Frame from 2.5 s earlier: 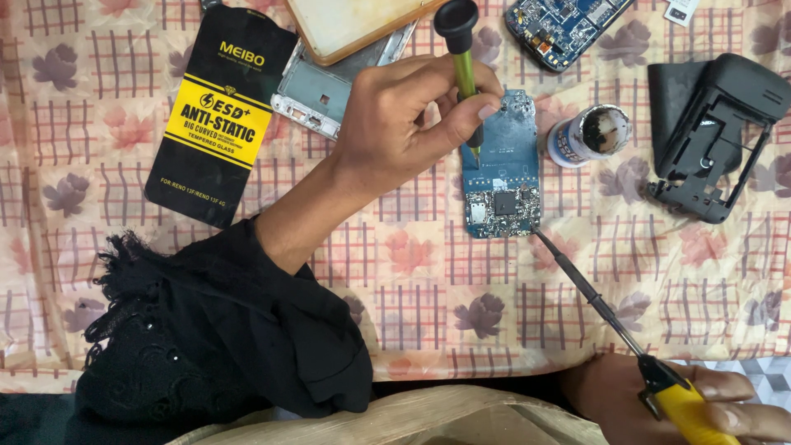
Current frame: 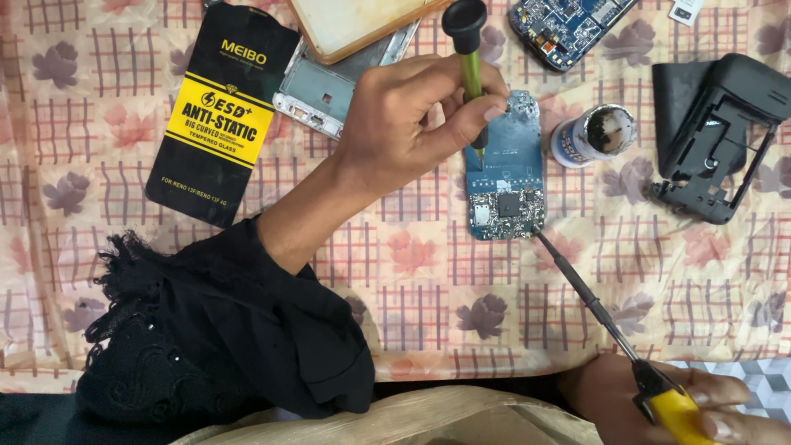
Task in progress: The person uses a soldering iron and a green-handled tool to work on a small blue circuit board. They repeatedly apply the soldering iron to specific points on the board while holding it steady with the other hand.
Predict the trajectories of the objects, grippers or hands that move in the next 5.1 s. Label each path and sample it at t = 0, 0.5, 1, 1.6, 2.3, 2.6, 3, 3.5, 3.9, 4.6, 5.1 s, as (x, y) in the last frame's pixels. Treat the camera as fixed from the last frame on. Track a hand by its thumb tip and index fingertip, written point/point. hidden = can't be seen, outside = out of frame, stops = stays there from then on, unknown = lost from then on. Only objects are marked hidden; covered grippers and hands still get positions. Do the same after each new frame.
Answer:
yellow-handled soldering iron: hidden hidden (714, 289) (745, 222) (775, 293) (748, 330) (712, 337) (696, 358) (691, 363) stops
small open jar of solder paste: (592, 136) (592, 136) (592, 136) (587, 128) (587, 120) stops
left hand: (500, 111)/(493, 103) (502, 107)/(493, 100) (503, 110)/(492, 101) (501, 114)/(496, 96) (502, 111)/(496, 95) (504, 105)/(498, 86) (495, 107)/(493, 88) (494, 108)/(489, 93) (497, 106)/(494, 87) (499, 106)/(495, 92) (499, 107)/(494, 96)

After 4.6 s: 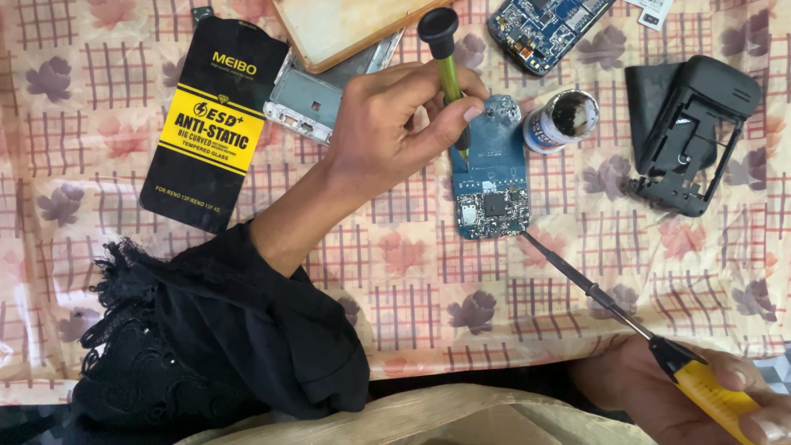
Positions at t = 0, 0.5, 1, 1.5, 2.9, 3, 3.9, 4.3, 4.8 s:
yellow-handled soldering iron: (672, 357) (677, 354) (669, 350) (651, 357) (642, 349) (642, 349) (641, 358) (645, 356) (637, 357)
right hand: (711, 358)/(790, 423) (699, 354)/(783, 428) (695, 352)/(784, 434) (693, 350)/outside (693, 363)/(778, 444) (697, 363)/(779, 441) (716, 366)/(788, 425) (720, 371)/(788, 421) (722, 371)/(781, 409)

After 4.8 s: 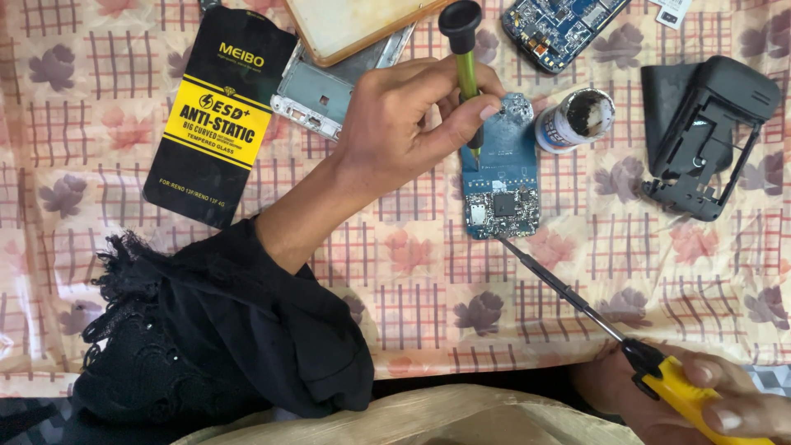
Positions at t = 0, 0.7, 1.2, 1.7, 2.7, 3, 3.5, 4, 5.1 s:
yellow-handled soldering iron: (644, 358) (643, 357) (748, 292) (784, 171) (731, 47) outside outside (676, 158) (653, 164)
green screwdriver with black cap: (467, 79) (466, 78) (468, 79) (468, 81) (456, 83) (450, 77) (452, 76) (460, 80) (468, 82)
left hand: (494, 109)/(490, 95) (492, 110)/(489, 95) (494, 110)/(490, 96) (497, 112)/(487, 98) (483, 107)/(478, 93) (481, 104)/(477, 87) (481, 104)/(479, 86) (486, 109)/(480, 92) (492, 110)/(471, 100)
right hand: (730, 374)/(790, 413) (739, 376)/(788, 399) (773, 360)/outside outside outside outside outside outside/(777, 147) (778, 166)/(759, 166)

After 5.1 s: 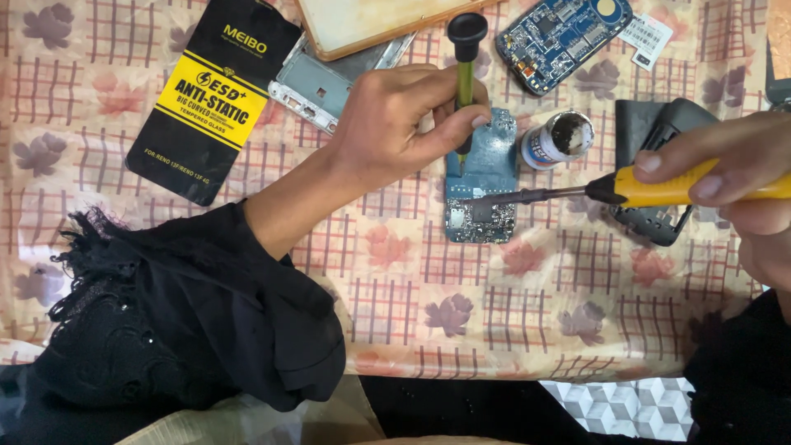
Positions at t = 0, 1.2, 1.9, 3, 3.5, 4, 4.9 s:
yellow-handled soldering iron: (611, 188) (611, 190) (611, 191) (599, 195) (624, 199) (620, 203) (619, 212)
green screwdriver with black cap: (465, 89) (469, 87) (472, 85) (470, 86) (470, 88) (469, 90) (470, 123)
left hand: (483, 116)/(464, 107) (488, 117)/(473, 103) (488, 115)/(479, 101) (489, 115)/(478, 101) (487, 117)/(479, 100) (486, 119)/(477, 103) (476, 146)/(446, 148)
right hand: (708, 197)/(695, 194) (723, 203)/(696, 195) (701, 197)/(696, 196) (699, 217)/(684, 181) (714, 232)/(691, 203) (712, 230)/(691, 200) (723, 243)/(705, 206)

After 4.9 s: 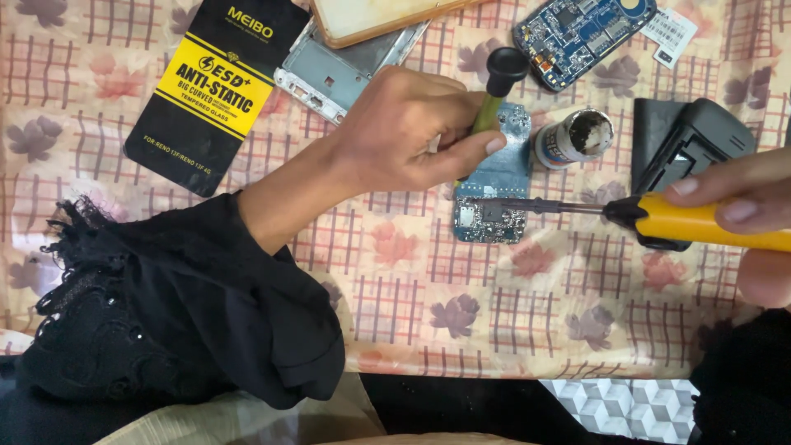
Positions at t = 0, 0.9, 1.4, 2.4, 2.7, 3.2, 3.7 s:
yellow-handled soldering iron: (628, 213) (633, 215) (634, 215) (635, 215) (641, 218) (650, 230) (648, 227)
green screwdriver with black cap: (487, 116) (474, 104) (479, 107) (480, 111) stops
left hand: (492, 141)/(459, 141) (486, 125)/(457, 134) (493, 131)/(463, 139) (490, 136)/(457, 146) stops
right hand: (732, 249)/(718, 211) (731, 281)/(724, 218) (732, 278)/(729, 218) (741, 279)/(732, 217) (745, 277)/(731, 222) (767, 244)/(735, 234) (759, 253)/(746, 233)

